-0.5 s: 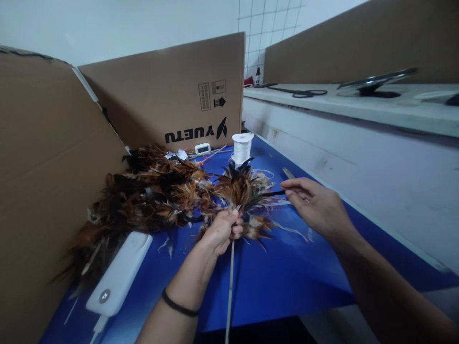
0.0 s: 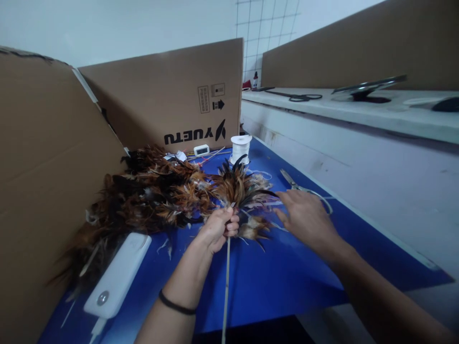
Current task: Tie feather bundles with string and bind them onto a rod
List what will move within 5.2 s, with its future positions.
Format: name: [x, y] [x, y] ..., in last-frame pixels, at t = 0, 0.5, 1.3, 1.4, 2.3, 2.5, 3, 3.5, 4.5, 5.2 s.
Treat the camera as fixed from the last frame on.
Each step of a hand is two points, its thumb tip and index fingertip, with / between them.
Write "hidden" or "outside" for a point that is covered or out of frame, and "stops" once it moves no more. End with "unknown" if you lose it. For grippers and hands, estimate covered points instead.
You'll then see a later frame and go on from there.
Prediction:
rod with bound feather bundle: [233, 198] [234, 189] [235, 207] [234, 206] [233, 181] [234, 210] [232, 207] [232, 205] [232, 207] [234, 204]
right hand: [277, 209]/[276, 199] [221, 215]/[213, 220] [183, 186]/[188, 187] [185, 185]/[190, 184] [177, 164]/[176, 165] [180, 172]/[183, 172] [178, 183]/[182, 184] [180, 188]/[175, 182] [184, 204]/[182, 204] [197, 204]/[204, 199]

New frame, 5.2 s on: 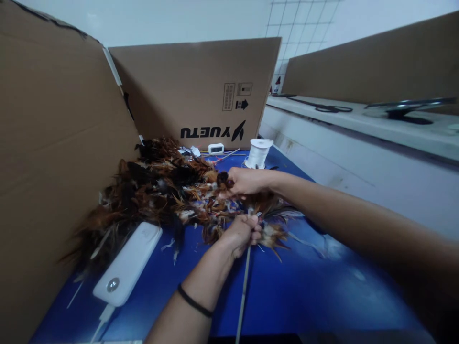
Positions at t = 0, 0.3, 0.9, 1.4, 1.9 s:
right hand: [220, 201]/[228, 198] [240, 206]/[245, 202] [247, 217]/[244, 207] [253, 212]/[245, 212] [225, 192]/[224, 190]

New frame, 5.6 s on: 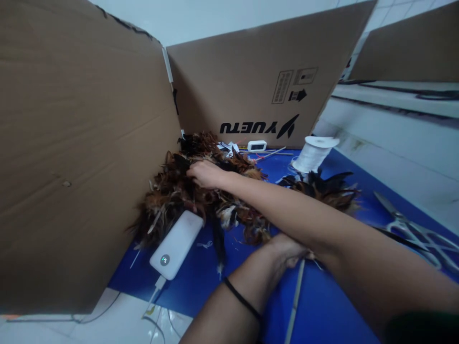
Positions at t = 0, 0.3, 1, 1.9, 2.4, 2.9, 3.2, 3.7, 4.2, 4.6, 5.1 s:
rod with bound feather bundle: hidden hidden [311, 228] [324, 219] [327, 220] [329, 221] [333, 221] [333, 223] [336, 224] [334, 220] [331, 220]
right hand: [195, 179]/[192, 180] [219, 167]/[216, 168] [222, 186]/[219, 186] [306, 206]/[300, 208] [320, 211]/[310, 212] [326, 215]/[312, 215] [328, 219]/[315, 218] [321, 219]/[313, 222] [312, 219]/[306, 221] [323, 207]/[305, 210] [322, 210]/[313, 222]

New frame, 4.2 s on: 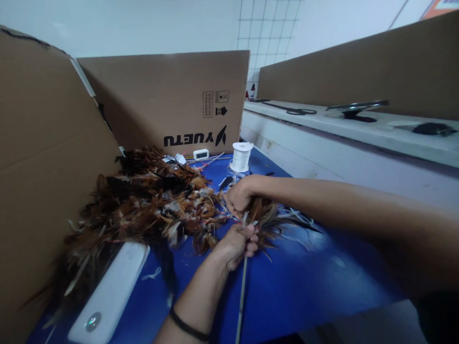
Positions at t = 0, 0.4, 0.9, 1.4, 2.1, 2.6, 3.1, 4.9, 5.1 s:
rod with bound feather bundle: [254, 215] [252, 212] [250, 213] [246, 217] [242, 208] [239, 194] [240, 196] [248, 197] [249, 198]
dark brown feather: hidden hidden hidden hidden [185, 174] [288, 202] [264, 194] hidden hidden
left hand: [260, 223]/[256, 232] [259, 220]/[253, 230] [259, 220]/[255, 231] [254, 220]/[250, 230] [251, 214]/[246, 224] [240, 211]/[240, 215] [241, 212]/[240, 218] [256, 206]/[253, 216] [254, 207]/[253, 216]
right hand: [240, 216]/[237, 218] [244, 204]/[235, 209] [244, 206]/[240, 218] [197, 219]/[196, 216] [200, 200]/[193, 188] [288, 216]/[284, 215] [247, 209]/[246, 212] [250, 206]/[246, 208] [254, 206]/[249, 205]

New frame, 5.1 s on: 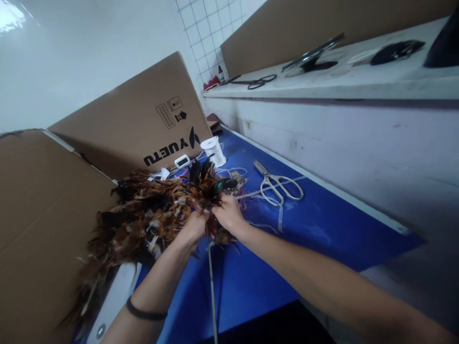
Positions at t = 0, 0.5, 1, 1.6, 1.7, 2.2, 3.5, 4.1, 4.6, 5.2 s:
rod with bound feather bundle: [207, 201] [208, 200] [204, 201] [203, 198] [202, 198] [201, 200] [191, 200] [199, 200] [201, 198] [208, 194]
left hand: [213, 208]/[214, 217] [215, 206]/[213, 216] [211, 207]/[213, 218] [208, 207]/[208, 222] [208, 207]/[207, 223] [207, 209]/[210, 217] [197, 208]/[199, 217] [205, 209]/[203, 220] unknown
right hand: [214, 207]/[210, 207] [214, 205]/[212, 206] [211, 211]/[211, 212] [208, 207]/[209, 200] [207, 207]/[210, 200] [207, 208]/[211, 203] [209, 211]/[210, 217] [209, 208]/[206, 212] [209, 204]/[212, 208] [208, 204]/[219, 207]

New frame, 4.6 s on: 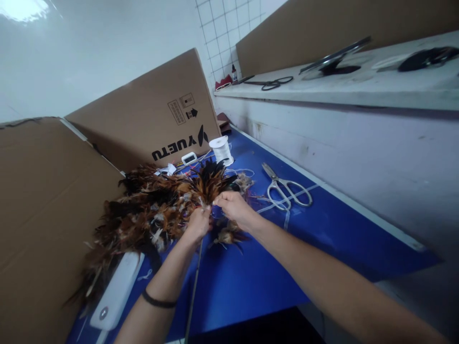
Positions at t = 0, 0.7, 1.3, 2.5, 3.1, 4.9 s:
rod with bound feather bundle: [208, 195] [214, 192] [213, 192] [214, 188] [217, 186] [212, 189]
right hand: [216, 202]/[218, 206] [213, 202]/[224, 206] [213, 202]/[220, 208] [214, 196]/[216, 201] [218, 198]/[224, 203] [221, 204]/[230, 201]

